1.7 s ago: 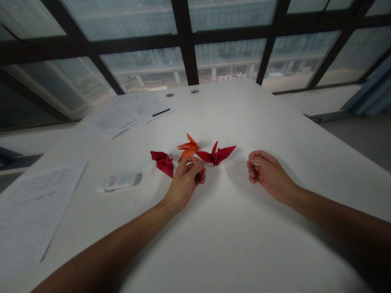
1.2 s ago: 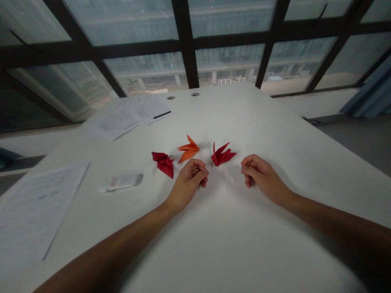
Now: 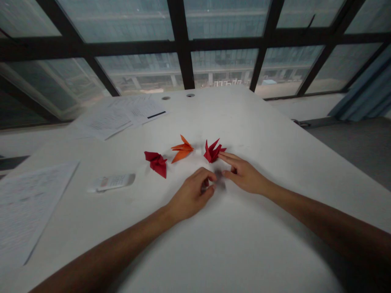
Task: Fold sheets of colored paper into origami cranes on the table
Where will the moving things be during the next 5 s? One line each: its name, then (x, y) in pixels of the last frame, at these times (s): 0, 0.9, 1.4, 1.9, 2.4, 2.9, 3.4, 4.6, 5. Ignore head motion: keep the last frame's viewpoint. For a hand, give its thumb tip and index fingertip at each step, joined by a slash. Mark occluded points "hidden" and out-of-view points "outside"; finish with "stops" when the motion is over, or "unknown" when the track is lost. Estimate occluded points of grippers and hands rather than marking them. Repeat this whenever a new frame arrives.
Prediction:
red origami crane: (213, 153) (211, 151) (210, 160) (216, 168) (217, 171) (216, 170) (216, 170) (216, 170) (218, 175)
left hand: (213, 186)/(215, 182) (208, 167)/(199, 147) (210, 171)/(206, 152) (210, 177)/(212, 163) (209, 180)/(213, 165) (208, 179)/(211, 164) (208, 180)/(212, 164) (209, 179)/(212, 164) (210, 183)/(217, 170)
right hand: (223, 172)/(215, 155) (222, 170)/(212, 153) (223, 176)/(212, 166) (225, 171)/(222, 172) (229, 166)/(227, 168) (227, 170)/(227, 170) (229, 171)/(228, 172) (230, 175)/(227, 169) (230, 173)/(220, 169)

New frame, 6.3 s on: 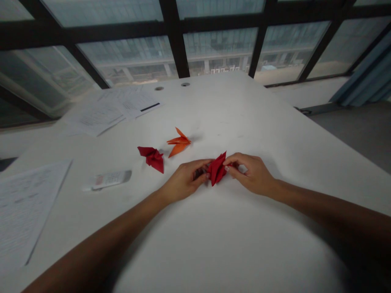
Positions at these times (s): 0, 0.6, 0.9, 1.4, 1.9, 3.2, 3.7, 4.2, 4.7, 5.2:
red origami crane: (217, 169) (215, 165) (215, 164) (215, 165) (215, 164) (215, 164) (215, 163) (212, 159) (215, 162) (217, 162)
left hand: (208, 175)/(216, 162) (207, 172)/(210, 159) (207, 171)/(209, 158) (207, 172)/(209, 159) (207, 172)/(209, 159) (207, 171)/(209, 158) (207, 171)/(208, 158) (207, 170)/(205, 155) (210, 175)/(207, 157) (208, 175)/(208, 156)
right hand: (227, 168)/(224, 166) (229, 164)/(227, 163) (227, 169)/(225, 163) (230, 165)/(226, 163) (231, 165)/(228, 165) (228, 163)/(227, 157) (228, 163)/(224, 161) (227, 166)/(226, 158) (223, 170)/(223, 166) (227, 169)/(225, 168)

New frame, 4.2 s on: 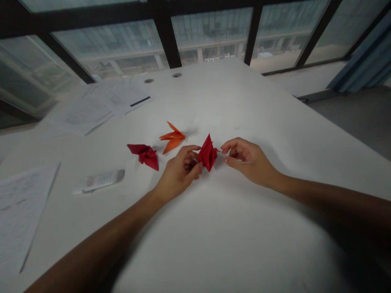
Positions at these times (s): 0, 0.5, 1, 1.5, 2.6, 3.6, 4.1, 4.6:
red origami crane: (208, 154) (211, 157) (213, 156) (212, 158) (207, 157) (84, 130) (84, 130) (139, 141)
left hand: (203, 166)/(200, 150) (206, 170)/(203, 152) (204, 170)/(204, 150) (204, 168)/(208, 165) (200, 166)/(204, 163) (192, 168)/(198, 163) (107, 123)/(105, 116) unknown
right hand: (224, 160)/(222, 151) (220, 164)/(219, 160) (224, 163)/(221, 163) (223, 165)/(221, 163) (224, 162)/(224, 159) (222, 169)/(220, 166) (221, 173)/(217, 172) (221, 175)/(216, 174)

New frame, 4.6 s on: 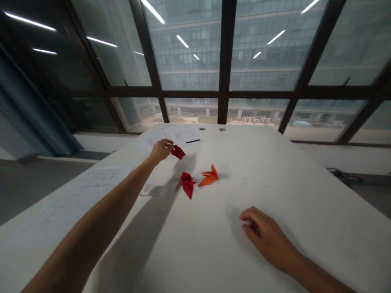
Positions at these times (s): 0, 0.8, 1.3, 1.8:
red origami crane: (200, 172) (260, 211) (261, 212) (251, 190)
right hand: (247, 226)/(241, 224) (262, 207)/(261, 212) (260, 208)/(262, 217) (270, 194)/(272, 205)

